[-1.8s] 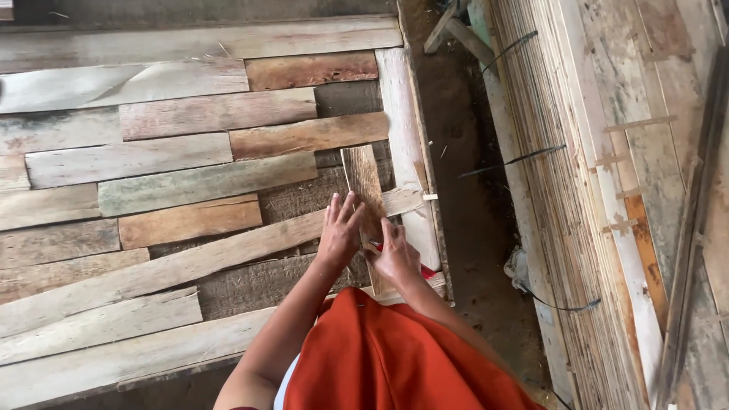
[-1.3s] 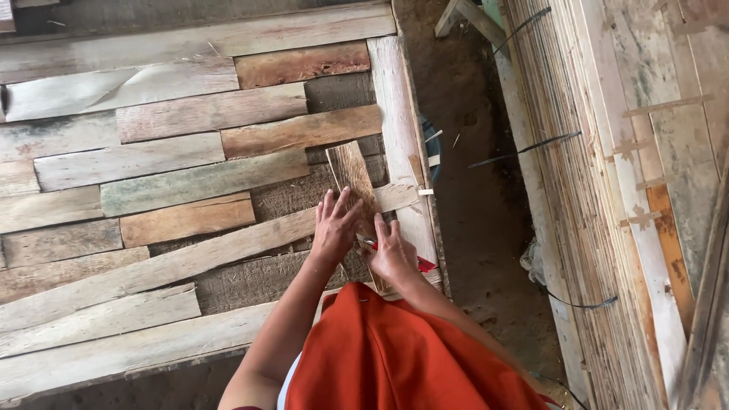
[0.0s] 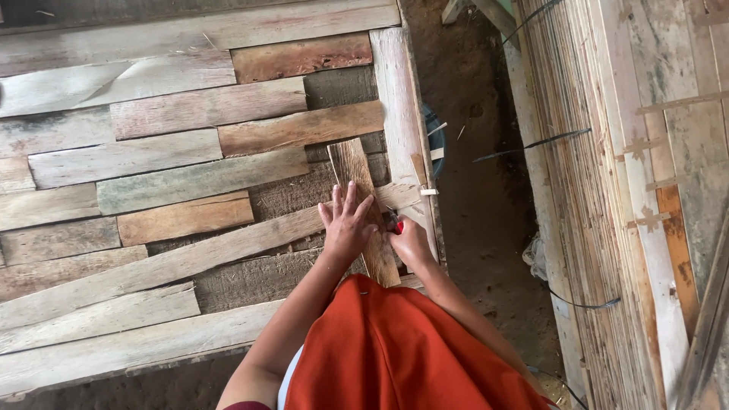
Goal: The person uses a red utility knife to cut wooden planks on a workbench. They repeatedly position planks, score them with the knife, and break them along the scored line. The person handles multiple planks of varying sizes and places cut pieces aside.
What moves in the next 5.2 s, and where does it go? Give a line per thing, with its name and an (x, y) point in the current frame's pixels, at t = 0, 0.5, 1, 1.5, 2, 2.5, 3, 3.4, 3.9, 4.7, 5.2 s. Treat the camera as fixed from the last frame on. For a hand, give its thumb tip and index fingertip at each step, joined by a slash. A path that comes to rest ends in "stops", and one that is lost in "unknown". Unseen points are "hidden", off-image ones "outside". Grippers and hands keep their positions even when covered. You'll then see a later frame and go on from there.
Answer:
red utility knife: (396, 225) (403, 222) (385, 211) (393, 237) (394, 235) (396, 233) (391, 223) (386, 214) (387, 218) (388, 225) (395, 223)
right hand: (384, 233)/(388, 232) (394, 210)/(396, 209) (377, 209)/(381, 208) (387, 222)/(385, 215) (392, 226)/(392, 222) (378, 209)/(381, 209) (394, 239)/(393, 236) (376, 205)/(381, 206) (395, 240)/(394, 236) (384, 216)/(384, 214) (385, 211)/(389, 213)

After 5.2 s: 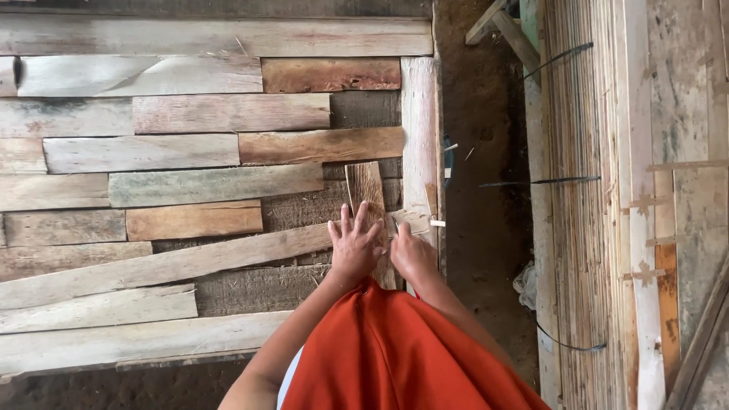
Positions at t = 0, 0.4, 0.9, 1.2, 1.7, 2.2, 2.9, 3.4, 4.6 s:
red utility knife: (403, 251) (401, 253) (404, 257) (398, 244) (397, 254) (401, 252) (404, 256) (395, 251) (409, 221)
right hand: (395, 237)/(398, 239) (389, 236)/(391, 233) (398, 265)/(400, 257) (386, 228)/(392, 227) (396, 253)/(395, 244) (387, 229)/(391, 229) (392, 233)/(393, 235) (395, 248)/(395, 237) (408, 228)/(409, 221)

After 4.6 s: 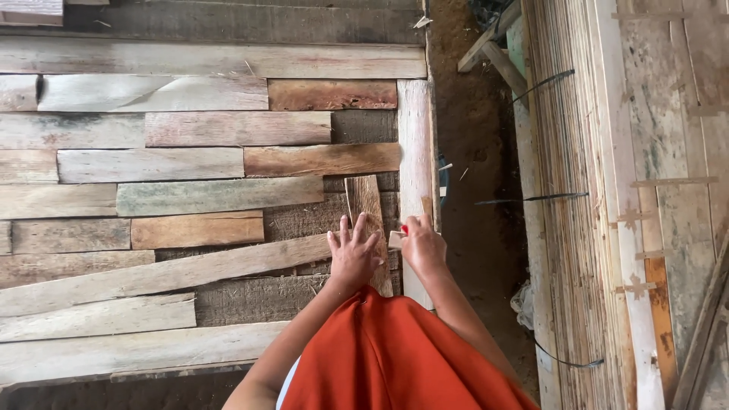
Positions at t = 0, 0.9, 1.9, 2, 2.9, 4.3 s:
red utility knife: (406, 231) (413, 268) (346, 242) (332, 246) (412, 215) (411, 218)
short brown wooden plank: (369, 240) (390, 236) (320, 267) (322, 273) (334, 255) (336, 253)
long pale wooden strip: (207, 266) (187, 272) (181, 274) (182, 274) (455, 77) (487, 145)
small jagged wood offcut: (399, 239) (436, 214) (436, 214) (436, 214) hidden hidden
left hand: (378, 262)/(378, 235) (346, 260)/(351, 224) (302, 268)/(298, 264) (302, 273)/(299, 268) (319, 261)/(312, 258) (330, 203)/(322, 187)
right hand: (405, 238)/(406, 231) (395, 254)/(402, 256) (338, 251)/(334, 233) (327, 257)/(321, 233) (394, 197)/(405, 193) (409, 191)/(417, 194)

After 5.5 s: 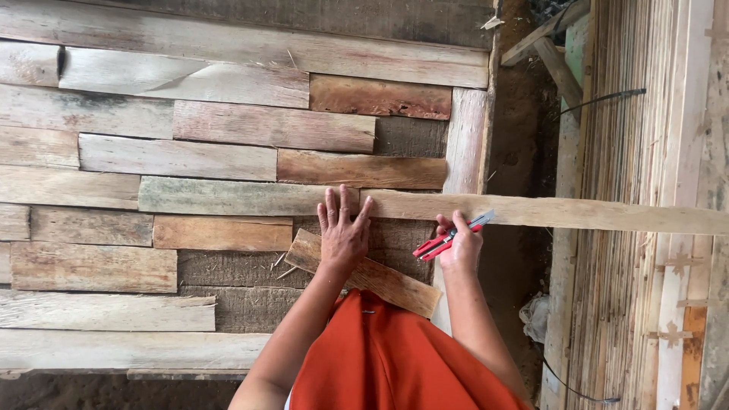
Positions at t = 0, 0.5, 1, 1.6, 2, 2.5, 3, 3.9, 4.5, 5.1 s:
red utility knife: (449, 238) (456, 241) (454, 241) (451, 213) (449, 211) (453, 214) (443, 217) (445, 242) (446, 260) (447, 250)
long pale wooden strip: (544, 213) (544, 206) (546, 207) (543, 206) (547, 206) (553, 207) (551, 205) (558, 206) stops
left hand: (368, 225)/(371, 199) (370, 223)/(371, 199) (373, 223)/(371, 198) (371, 222)/(370, 198) (373, 225)/(371, 198) (419, 221)/(438, 200) (423, 216)/(436, 200) stops
right hand: (456, 212)/(464, 215) (452, 210)/(453, 220) (452, 211)/(450, 222) (438, 209)/(448, 193) (435, 209)/(446, 193) (436, 213)/(452, 202) (440, 213)/(444, 215) (439, 213)/(442, 214) (450, 227)/(444, 226) (447, 218)/(446, 218)

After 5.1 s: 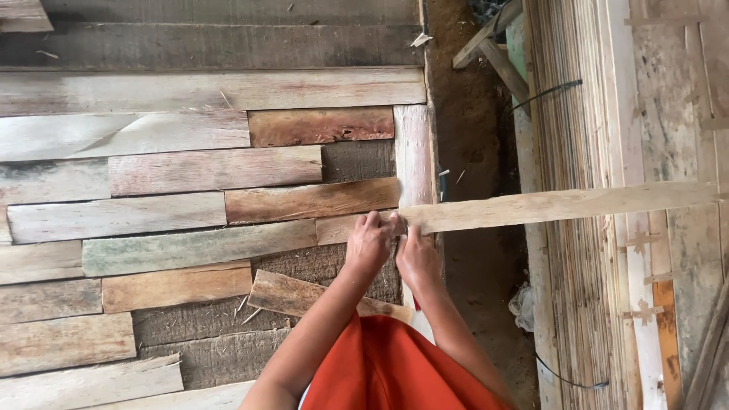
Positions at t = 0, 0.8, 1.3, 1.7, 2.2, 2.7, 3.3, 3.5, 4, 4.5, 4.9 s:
red utility knife: (410, 269) (410, 274) (411, 285) (416, 289) (406, 247) (415, 284) (411, 286) (411, 288) (411, 291) (415, 276) (433, 256)
long pale wooden strip: (513, 210) (514, 211) (514, 211) (516, 209) (516, 209) (513, 210) (515, 209) (515, 211) (515, 213) (523, 213) (528, 211)
right hand: (405, 237)/(406, 236) (404, 240)/(402, 239) (410, 254)/(405, 251) (406, 256)/(407, 255) (406, 232)/(407, 223) (405, 243)/(404, 239) (409, 256)/(405, 255) (410, 255)/(406, 254) (407, 258)/(406, 257) (415, 247)/(420, 252) (442, 232)/(450, 224)

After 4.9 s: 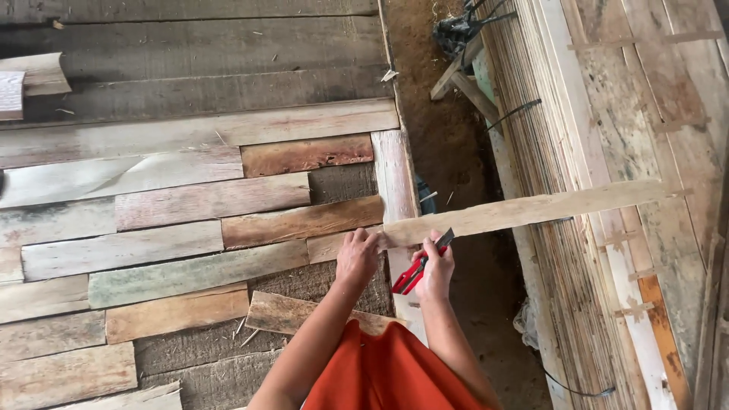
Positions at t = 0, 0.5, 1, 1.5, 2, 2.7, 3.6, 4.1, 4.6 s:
red utility knife: (419, 264) (408, 268) (438, 259) (427, 286) (374, 295) (399, 281) (429, 298) (407, 319) (391, 320)
short brown wooden plank: (325, 322) (325, 322) (325, 322) (325, 322) (325, 322) (320, 317) (330, 339) (329, 346) (329, 346)
long pale wooden strip: (501, 214) (538, 199) (527, 162) (524, 182) (292, 214) (340, 171) (396, 176) (381, 184) (278, 232)
left hand: (376, 250)/(377, 243) (376, 251)/(380, 241) (375, 253)/(380, 240) (339, 267)/(342, 252) (300, 263)/(291, 250) (355, 302)/(362, 300) (366, 338)/(370, 331) (365, 331)/(361, 305) (346, 335)/(342, 315)
right hand: (425, 240)/(432, 233) (401, 247)/(412, 230) (437, 239)/(441, 228) (424, 265)/(426, 259) (371, 304)/(370, 301) (395, 280)/(393, 277) (421, 297)/(426, 288) (387, 300)/(391, 286) (378, 325)/(370, 313)

